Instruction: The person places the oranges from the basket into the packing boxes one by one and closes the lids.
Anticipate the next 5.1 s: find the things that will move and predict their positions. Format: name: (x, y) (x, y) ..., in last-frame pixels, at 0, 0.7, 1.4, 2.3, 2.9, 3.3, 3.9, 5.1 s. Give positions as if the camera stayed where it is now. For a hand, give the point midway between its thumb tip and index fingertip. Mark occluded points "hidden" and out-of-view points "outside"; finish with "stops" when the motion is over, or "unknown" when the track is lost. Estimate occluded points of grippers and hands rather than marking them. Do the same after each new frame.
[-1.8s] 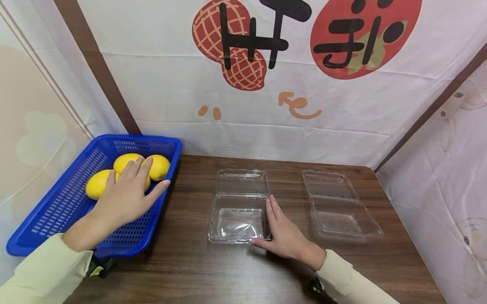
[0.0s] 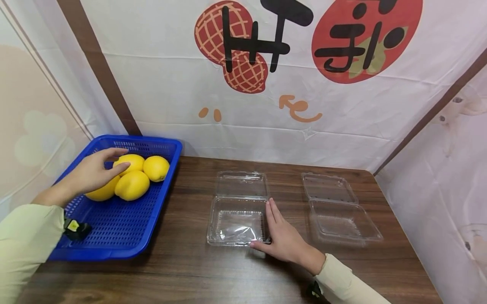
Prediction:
yellow citrus fruit: (132, 186) (132, 186) (136, 185) (137, 185) (143, 186) (142, 186) stops
left hand: (120, 157) (127, 168) (134, 178) (131, 183) (138, 184) (138, 184) (137, 184) (133, 185)

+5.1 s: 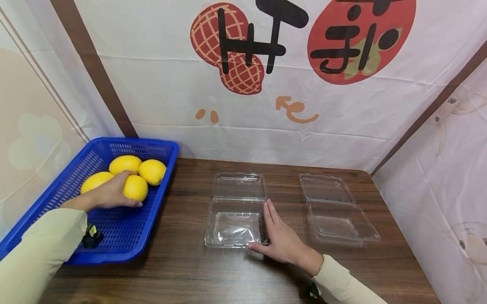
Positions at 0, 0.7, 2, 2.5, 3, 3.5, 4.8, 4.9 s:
yellow citrus fruit: (135, 188) (132, 185) (129, 181) (128, 179) (127, 178) (128, 177) (134, 176) (136, 176)
left hand: (130, 187) (127, 185) (125, 180) (124, 179) (123, 177) (125, 176) (133, 176) (134, 176)

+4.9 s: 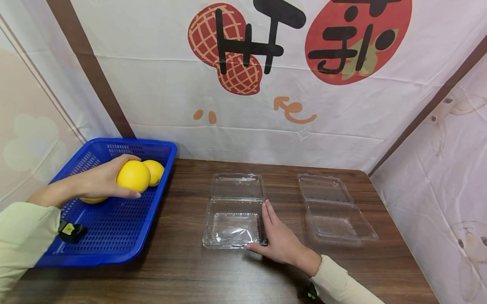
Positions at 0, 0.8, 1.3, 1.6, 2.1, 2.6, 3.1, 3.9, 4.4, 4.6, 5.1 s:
yellow citrus fruit: (133, 177) (141, 178) (145, 178) (148, 179) (152, 180) (158, 181) (165, 182) (176, 186) (182, 188) (184, 189) (191, 192)
left hand: (131, 177) (139, 179) (144, 179) (147, 180) (151, 180) (157, 181) (164, 182) (175, 186) (180, 189) (183, 190) (189, 193)

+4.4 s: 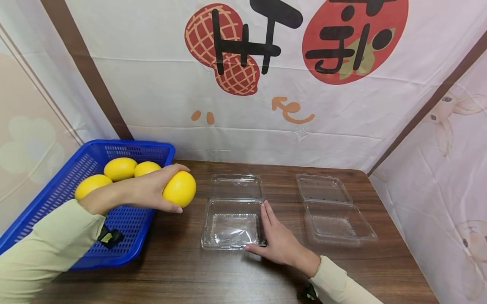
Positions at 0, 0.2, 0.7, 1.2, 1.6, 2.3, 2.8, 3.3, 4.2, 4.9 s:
yellow citrus fruit: (180, 189) (182, 190) (189, 193) (197, 197) (204, 199) (214, 204) (221, 209) (228, 214) (239, 216) (245, 219)
left hand: (178, 190) (180, 191) (187, 194) (194, 198) (201, 200) (211, 205) (218, 210) (224, 214) (236, 217) (240, 217)

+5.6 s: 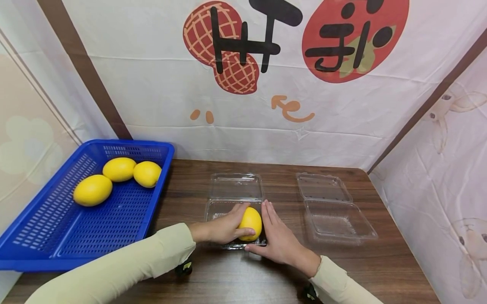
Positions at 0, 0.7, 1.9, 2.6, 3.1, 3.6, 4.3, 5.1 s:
left hand: (244, 216) (246, 221) (245, 212) (241, 202) (239, 206) (236, 203) (227, 193) (206, 179)

